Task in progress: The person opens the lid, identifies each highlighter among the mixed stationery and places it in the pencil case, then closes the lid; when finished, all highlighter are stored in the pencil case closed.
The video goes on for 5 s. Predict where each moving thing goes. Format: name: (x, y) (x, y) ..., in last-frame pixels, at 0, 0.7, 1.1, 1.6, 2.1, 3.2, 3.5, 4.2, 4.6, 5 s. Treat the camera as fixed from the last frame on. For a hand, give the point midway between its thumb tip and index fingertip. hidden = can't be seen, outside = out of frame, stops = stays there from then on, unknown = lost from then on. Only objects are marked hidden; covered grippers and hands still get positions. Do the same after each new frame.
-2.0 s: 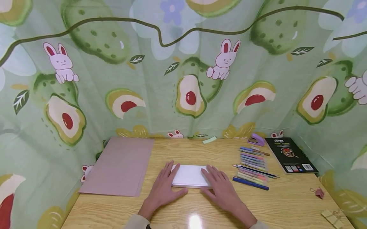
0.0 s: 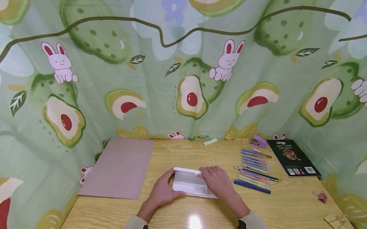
white plastic pencil case: (195, 183) (198, 174) (197, 174) (197, 173) stops
grey highlighter: (253, 156) (253, 156) (253, 156) (253, 156) (253, 156) (253, 156) (247, 154) (250, 153) (242, 156) (231, 158)
right hand: (202, 171) (214, 156) (211, 163) (211, 162) (230, 152) (253, 153) (251, 153) (250, 152) (241, 156) (232, 158)

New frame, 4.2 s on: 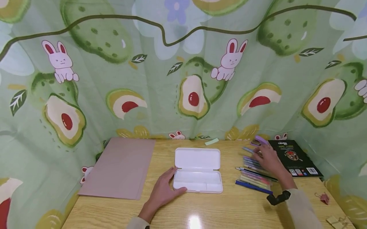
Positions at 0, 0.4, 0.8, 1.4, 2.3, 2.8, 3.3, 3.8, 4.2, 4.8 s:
grey highlighter: (252, 153) (245, 157) (234, 158) (199, 177) (194, 172) stops
right hand: (251, 153) (243, 157) (234, 159) (201, 175) (196, 172) (198, 170) (225, 160) (255, 155) stops

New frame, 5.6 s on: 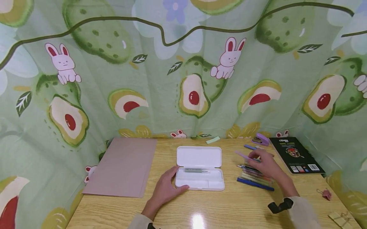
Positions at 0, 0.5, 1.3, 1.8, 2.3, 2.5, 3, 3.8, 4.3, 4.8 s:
purple-pink highlighter: (247, 158) (224, 170) (196, 173) stops
yellow highlighter: (256, 180) (256, 180) (256, 180) (256, 180) (256, 180) (256, 180) (256, 180) (252, 179) (249, 172) (224, 176)
right hand: (247, 158) (226, 171) (199, 172) (200, 172) (227, 167) (244, 169) (257, 178) (255, 181) (250, 174) (227, 176)

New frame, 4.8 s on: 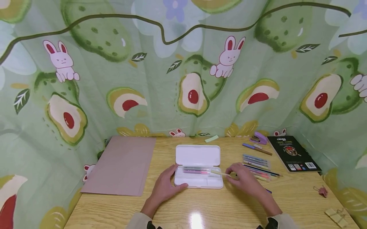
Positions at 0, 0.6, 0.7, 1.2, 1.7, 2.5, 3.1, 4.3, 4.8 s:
yellow highlighter: (223, 174) (200, 174) (198, 174) stops
pale yellow highlighter: (253, 175) (253, 175) (253, 175) (253, 175) (253, 175) (253, 175) hidden (250, 174) (224, 173)
right hand: (225, 174) (204, 173) (202, 173) (199, 172) (199, 172) (216, 169) (240, 170) (253, 175) (228, 173)

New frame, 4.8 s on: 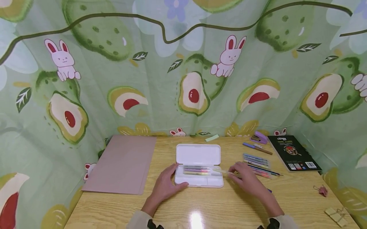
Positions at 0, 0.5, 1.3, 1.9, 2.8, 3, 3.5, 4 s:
pale yellow highlighter: (225, 172) (198, 171) stops
orange highlighter: (260, 174) (260, 174) (260, 174) (260, 174) (254, 174) (253, 173) (228, 174) (197, 170)
right hand: (228, 172) (204, 172) (203, 172) (235, 170) (255, 175) (254, 174) (228, 174) (203, 170)

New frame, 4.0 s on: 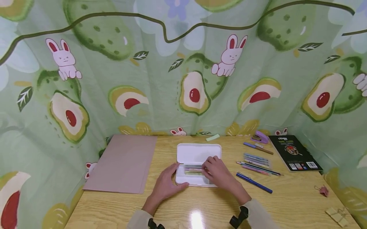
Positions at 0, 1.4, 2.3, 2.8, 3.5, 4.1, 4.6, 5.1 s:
pink highlighter: (256, 170) hidden (254, 172) (232, 168) (197, 167) stops
right hand: (203, 169) (244, 167) (255, 172) (232, 169) (199, 166) (198, 167) (216, 161) (249, 154)

